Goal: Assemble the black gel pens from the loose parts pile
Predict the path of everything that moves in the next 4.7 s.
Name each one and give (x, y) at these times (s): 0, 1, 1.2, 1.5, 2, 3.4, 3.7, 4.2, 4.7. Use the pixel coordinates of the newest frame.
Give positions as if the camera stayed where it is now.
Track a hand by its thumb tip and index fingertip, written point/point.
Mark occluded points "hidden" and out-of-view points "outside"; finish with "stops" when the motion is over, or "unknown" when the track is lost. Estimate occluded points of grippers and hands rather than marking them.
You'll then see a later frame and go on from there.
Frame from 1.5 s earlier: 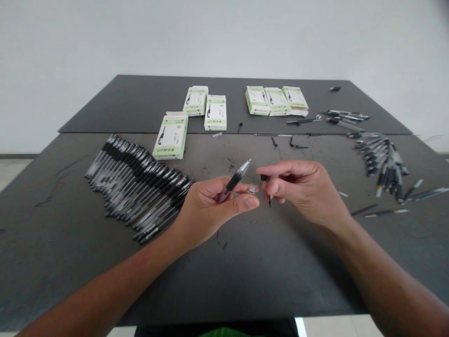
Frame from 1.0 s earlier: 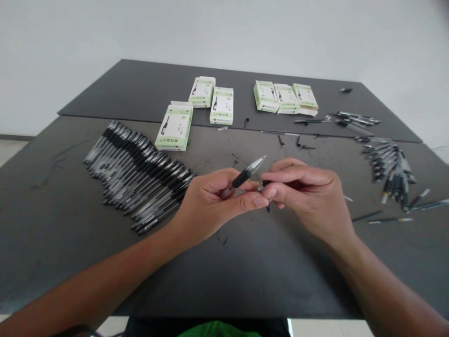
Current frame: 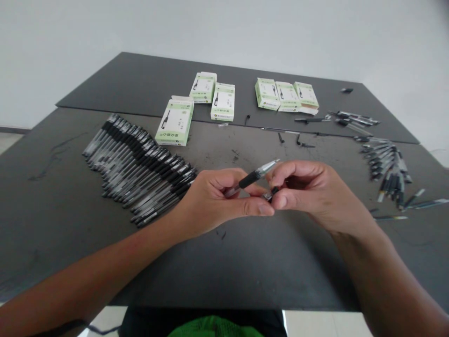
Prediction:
black gel pen with rubber grip: (248, 180) (247, 173) (248, 174) (246, 172) (237, 160) (236, 168) (238, 161) (257, 189) (259, 193)
clear pen cap with black clip: (272, 194) (266, 187) (266, 187) (265, 188) (258, 188) (259, 191) (303, 153) (306, 150) (302, 153)
left hand: (278, 217)/(264, 206) (281, 208)/(257, 203) (275, 206)/(257, 205) (274, 202)/(268, 203) (274, 191)/(256, 203) (262, 198)/(240, 202) (248, 162)/(245, 195) (257, 190)/(250, 212) (258, 195)/(254, 216)
right hand: (266, 204)/(272, 189) (267, 204)/(272, 192) (266, 199)/(265, 176) (267, 201)/(264, 175) (262, 200)/(254, 172) (255, 211)/(252, 187) (302, 154)/(290, 149) (314, 143)/(299, 138) (305, 150)/(290, 144)

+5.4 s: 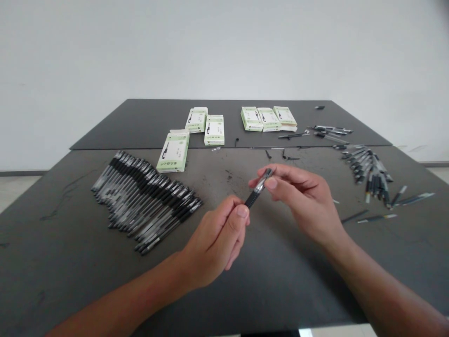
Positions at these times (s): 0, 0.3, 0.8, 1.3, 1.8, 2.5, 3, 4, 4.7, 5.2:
black gel pen with rubber grip: (246, 207) (246, 206) (257, 216) (254, 216) (246, 206) (179, 240) (180, 229) (170, 235) hidden hidden
clear pen cap with black clip: (264, 180) (263, 182) (278, 198) (275, 200) (266, 186) (197, 221) (196, 211) (196, 212) hidden hidden
left hand: (245, 207)/(246, 228) (246, 207)/(246, 226) (260, 218)/(254, 238) (257, 219)/(251, 237) (245, 210)/(240, 222) (179, 242)/(178, 241) (181, 231)/(181, 223) (290, 209)/(276, 207) (290, 208)/(275, 217) (287, 204)/(273, 215)
right hand: (263, 181)/(255, 175) (263, 190)/(258, 160) (319, 172)/(246, 156) (294, 175)/(245, 162) (357, 139)/(313, 124) (333, 140)/(313, 130) (331, 142)/(317, 129) (341, 143)/(339, 138) (378, 134)/(378, 128) (404, 122)/(405, 117)

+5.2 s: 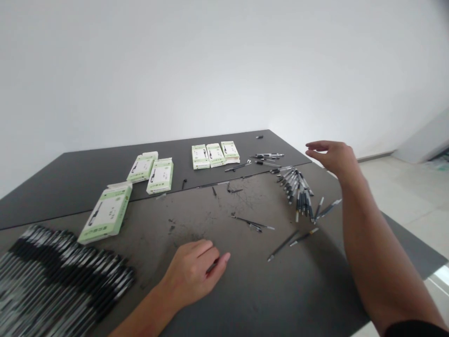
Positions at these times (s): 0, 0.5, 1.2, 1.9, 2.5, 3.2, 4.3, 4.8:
clear pen barrel: hidden (297, 170) (298, 172) (300, 165) (226, 242) (228, 228) (225, 229) (219, 231)
left hand: (225, 253)/(214, 269) (224, 254)/(213, 270) (224, 253)/(213, 269) (224, 253)/(215, 266) (224, 250)/(227, 247) (223, 243)/(223, 239) (221, 244)/(223, 240) (218, 241)/(220, 239)
right hand: (306, 152)/(307, 147) (304, 171)/(302, 169) (297, 176)/(298, 177) (296, 165)/(294, 166) (234, 250)/(230, 251) (328, 208)/(324, 205) (334, 217)/(327, 213) (334, 218)/(329, 216)

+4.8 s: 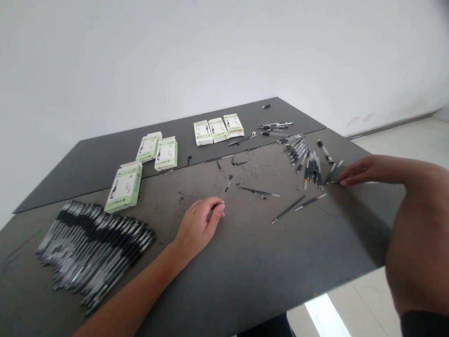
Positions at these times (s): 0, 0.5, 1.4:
clear pen barrel: (222, 198) (215, 190) (193, 192)
black ink refill: (339, 182) (343, 183) (229, 142)
left hand: (222, 206)/(223, 205) (216, 201)/(216, 200) (196, 201)/(206, 196)
right hand: (345, 184)/(339, 182) (345, 186)/(342, 183) (239, 151)/(231, 131)

